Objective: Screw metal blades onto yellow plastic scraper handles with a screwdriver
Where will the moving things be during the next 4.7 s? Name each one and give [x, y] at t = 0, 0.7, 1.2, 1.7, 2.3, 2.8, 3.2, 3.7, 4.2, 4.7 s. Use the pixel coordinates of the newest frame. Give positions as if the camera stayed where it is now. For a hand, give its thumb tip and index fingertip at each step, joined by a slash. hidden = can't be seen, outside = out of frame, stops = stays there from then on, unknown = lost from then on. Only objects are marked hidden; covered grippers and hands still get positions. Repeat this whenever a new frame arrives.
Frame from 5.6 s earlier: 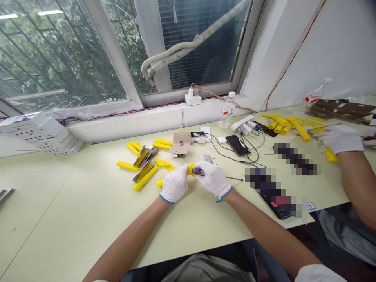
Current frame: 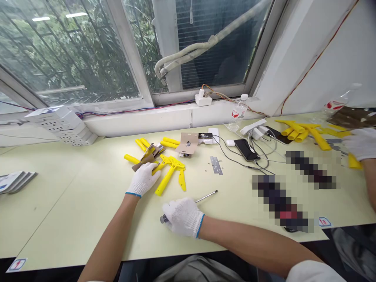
screwdriver with dark handle: [185, 207] [186, 206] [199, 193] [202, 188] [205, 184] [243, 157] [238, 158] [228, 160] [228, 166] [228, 172]
yellow scraper with metal blade: [134, 161] [136, 165] [131, 169] [167, 179] [177, 180] [202, 154] [196, 156] [187, 185] [186, 202] [181, 191]
folded cardboard sleeve: [143, 162] [147, 167] [140, 166] [173, 179] [174, 181] [156, 166] [187, 141] [183, 146] stops
left hand: [158, 171]/[159, 167] [135, 169]/[139, 163] [132, 172]/[132, 168] [163, 182]/[164, 173] [166, 184]/[165, 187] [151, 157]/[150, 155] [163, 136]/[162, 131] [181, 193]/[186, 191] [178, 205]/[183, 201] [192, 199]/[194, 188]
right hand: [166, 219]/[169, 213] [168, 217]/[171, 211] [181, 192]/[181, 189] [185, 185]/[184, 179] [193, 182]/[192, 180] [228, 152]/[228, 156] [225, 153]/[224, 156] [217, 156]/[217, 153] unknown

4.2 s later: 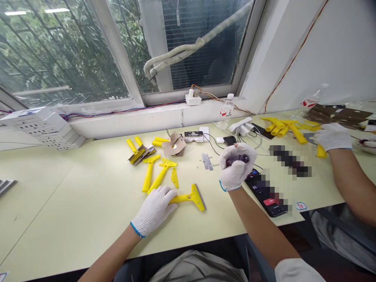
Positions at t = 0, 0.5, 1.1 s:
yellow scraper with metal blade: [179, 199] [174, 189] [178, 189]
left hand: [172, 203]/[176, 199] [185, 196]/[187, 186] [195, 197]/[193, 185]

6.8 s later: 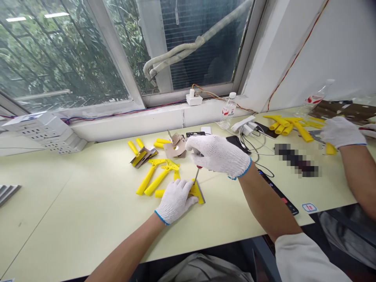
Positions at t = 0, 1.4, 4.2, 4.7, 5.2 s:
left hand: [195, 199]/[192, 186] [191, 193]/[190, 185] stops

